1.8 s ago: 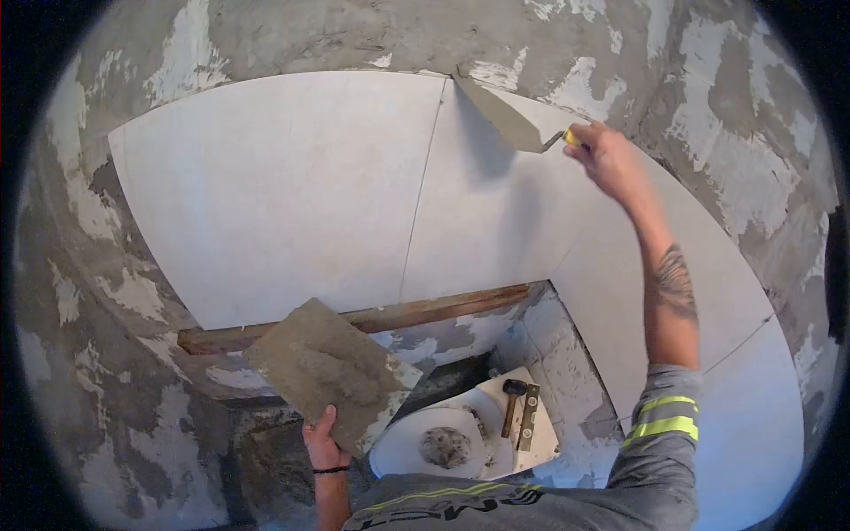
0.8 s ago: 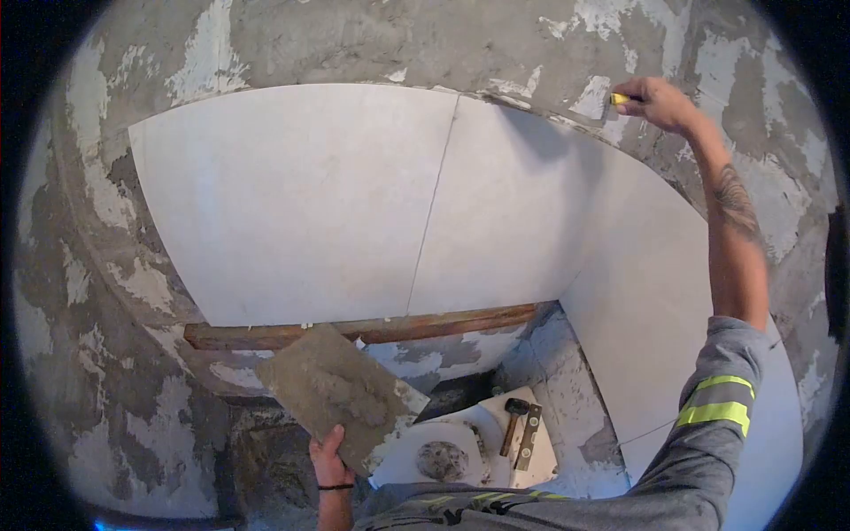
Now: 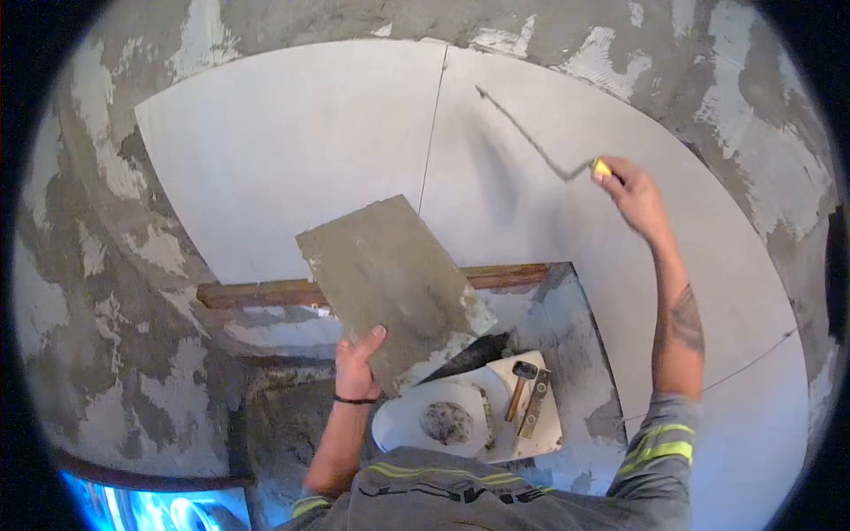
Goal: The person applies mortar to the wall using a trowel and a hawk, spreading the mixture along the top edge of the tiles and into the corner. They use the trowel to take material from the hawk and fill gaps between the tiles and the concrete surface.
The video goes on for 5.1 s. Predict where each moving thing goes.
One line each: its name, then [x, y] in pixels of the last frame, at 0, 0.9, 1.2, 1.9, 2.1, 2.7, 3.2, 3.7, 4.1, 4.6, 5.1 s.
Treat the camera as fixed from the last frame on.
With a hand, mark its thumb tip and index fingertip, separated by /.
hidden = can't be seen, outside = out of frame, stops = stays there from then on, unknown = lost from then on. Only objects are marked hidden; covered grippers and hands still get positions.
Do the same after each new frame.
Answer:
steel trowel with blue and yellow handle: [547, 159] [587, 83] [549, 96] [580, 66] [623, 105] [530, 376] [482, 406] [587, 151] [535, 98] [568, 123] [614, 111]
rectangular mortar-covered board (hawk): [394, 291] [380, 331] [387, 330] [399, 347] [400, 335] [429, 311] [411, 334] [411, 346] [384, 355] [356, 333] [385, 339]
left hand: [381, 328]/[378, 307] [372, 364]/[366, 347] [374, 363]/[370, 344] [389, 377]/[384, 360] [394, 368]/[390, 351] [425, 331]/[423, 319] [410, 345]/[413, 337] [397, 363]/[398, 353] [374, 369]/[375, 361] [346, 349]/[350, 343] [370, 357]/[370, 351]
right hand: [598, 172]/[600, 163] [632, 80]/[632, 66] [593, 120]/[597, 107] [620, 52]/[624, 50] [665, 100]/[662, 87] [575, 378]/[575, 363] [503, 432]/[483, 446] [591, 192]/[575, 195] [543, 125]/[545, 137] [595, 155]/[607, 151] [657, 130]/[661, 117]

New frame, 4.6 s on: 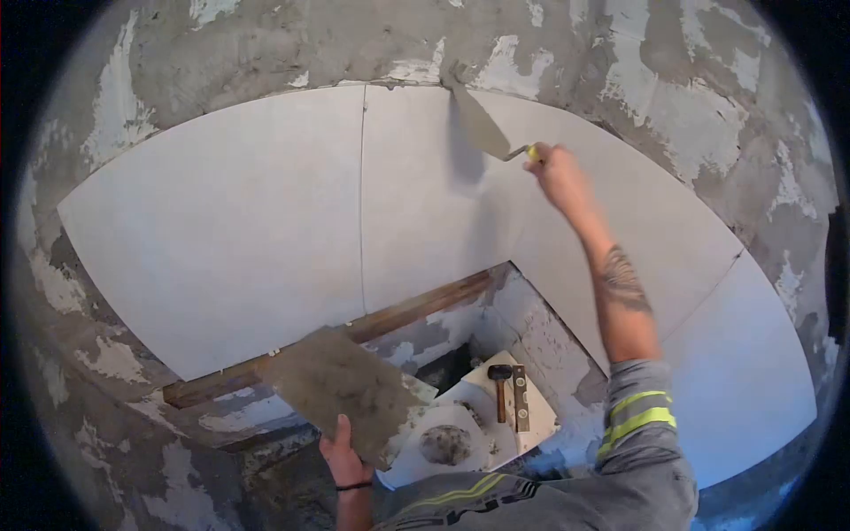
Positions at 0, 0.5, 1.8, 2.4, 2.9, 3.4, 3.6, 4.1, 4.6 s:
steel trowel with blue and yellow handle: [491, 137] [532, 115] [514, 153] [513, 137] [531, 128] [519, 161] [545, 119] [526, 89] [560, 98]
rectangular mortar-covered board (hawk): [345, 394] [373, 391] [433, 389] [422, 403] [430, 403] [443, 403] [431, 402] [423, 399] [429, 405]
left hand: [342, 413]/[342, 406] [367, 413]/[363, 406] [426, 411]/[415, 402] [418, 427]/[403, 422] [423, 426]/[411, 419] [436, 428]/[422, 420] [425, 424]/[413, 417] [419, 423]/[408, 417] [423, 426]/[414, 421]
right hand: [522, 162]/[533, 154] [576, 123]/[578, 110] [545, 178]/[549, 169] [548, 153]/[551, 145] [560, 148]/[550, 154] [532, 190]/[516, 189] [580, 138]/[577, 129] [565, 76]/[554, 61] [599, 91]/[587, 76]

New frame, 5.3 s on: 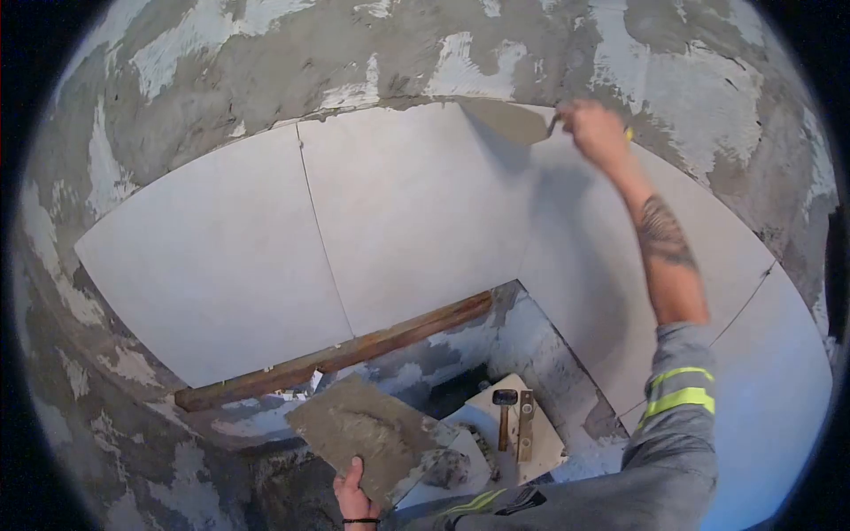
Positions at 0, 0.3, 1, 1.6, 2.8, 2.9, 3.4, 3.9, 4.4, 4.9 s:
steel trowel with blue and yellow handle: [526, 125] [485, 89] [520, 81] [518, 137] [449, 160] [477, 154] [405, 370] [433, 106] [346, 79] [370, 69]
rectangular mortar-covered board (hawk): [369, 439] [358, 438] [361, 440] [371, 435] [324, 449] [326, 449] [351, 409] [329, 404] [310, 421] [325, 427]
left hand: [355, 458]/[354, 452] [344, 454]/[346, 444] [348, 456]/[348, 449] [357, 453]/[358, 444] [311, 463]/[315, 463] [310, 464]/[313, 461] [318, 439]/[320, 424] [305, 448]/[307, 426] [289, 458]/[290, 441] [307, 463]/[303, 447]
right hand: [571, 121]/[565, 111] [538, 69]/[524, 55] [553, 49]/[543, 44] [556, 154]/[560, 144] [449, 198]/[459, 195] [476, 192]/[485, 190] [455, 367]/[450, 373] [487, 157]/[488, 141] [416, 89]/[403, 80] [442, 71]/[426, 64]

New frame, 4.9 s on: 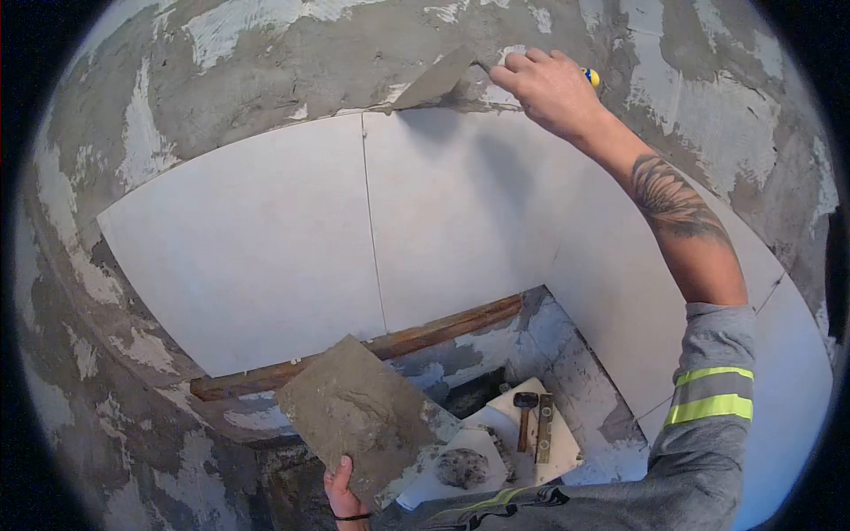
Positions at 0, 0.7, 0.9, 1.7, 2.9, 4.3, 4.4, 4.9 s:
steel trowel with blue and yellow handle: [453, 70] [552, 83] [586, 98] [561, 332] [530, 366] [564, 159] [573, 160] [602, 130]
rectangular mortar-covered board (hawk): [368, 419] [397, 432] [408, 425] [400, 384] [410, 389] [428, 364] [429, 363] [434, 370]
left hand: [348, 456]/[342, 440] [387, 468]/[381, 455] [392, 461]/[384, 445] [379, 420]/[381, 404] [391, 427]/[392, 411] [411, 401]/[403, 386] stops
right hand: [520, 82]/[506, 74] [606, 96]/[593, 88] [631, 117]/[621, 107] [571, 378]/[577, 367] [563, 394]/[561, 380] [587, 178]/[574, 185] [599, 177]/[589, 186] [630, 142]/[634, 137]

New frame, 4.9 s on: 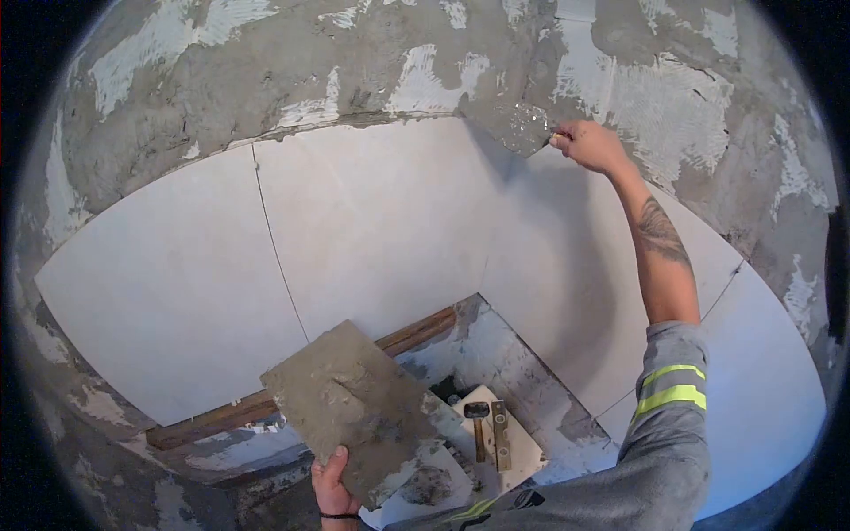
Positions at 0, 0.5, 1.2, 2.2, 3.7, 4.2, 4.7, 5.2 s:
steel trowel with blue and yellow handle: [522, 129] [528, 116] [539, 138] [531, 133] [521, 162] [530, 147] [524, 129] [538, 123]
rectangular mortar-covered board (hawk): [359, 410] [343, 432] [340, 441] [337, 447] [316, 452] [299, 454] [296, 451] [305, 453]
left hand: [344, 448]/[338, 429] [332, 464]/[327, 452] [330, 473]/[327, 463] [328, 476]/[326, 466] [305, 483]/[306, 475] [293, 484]/[298, 481] [286, 479]/[291, 476] [297, 481]/[298, 476]
right hand: [554, 138]/[560, 133] [561, 112]/[561, 105] [572, 131]/[573, 134] [561, 123]/[569, 133] [540, 188]/[545, 184] [556, 143]/[564, 146] [554, 113]/[562, 118] [558, 105]/[574, 114]

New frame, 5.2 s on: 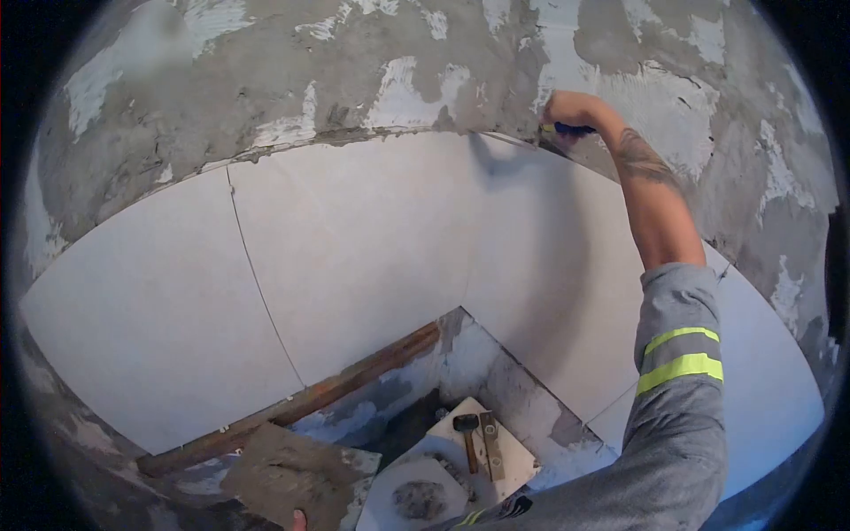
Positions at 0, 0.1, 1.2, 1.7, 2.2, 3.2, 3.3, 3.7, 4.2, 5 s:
steel trowel with blue and yellow handle: [521, 137] [518, 138] [474, 198] hidden hidden [478, 343] [486, 256] [478, 154] [475, 173] [452, 128]
rectangular mortar-covered board (hawk): [300, 482] [300, 481] [260, 496] hidden hidden [322, 484] [315, 486] [273, 500] [252, 489] [249, 481]
left hand: [295, 510]/[295, 504] [295, 510]/[296, 504] [259, 525]/[269, 529] unknown
right hand: [542, 118]/[557, 127] [539, 114]/[555, 126] [505, 203]/[495, 218] unknown

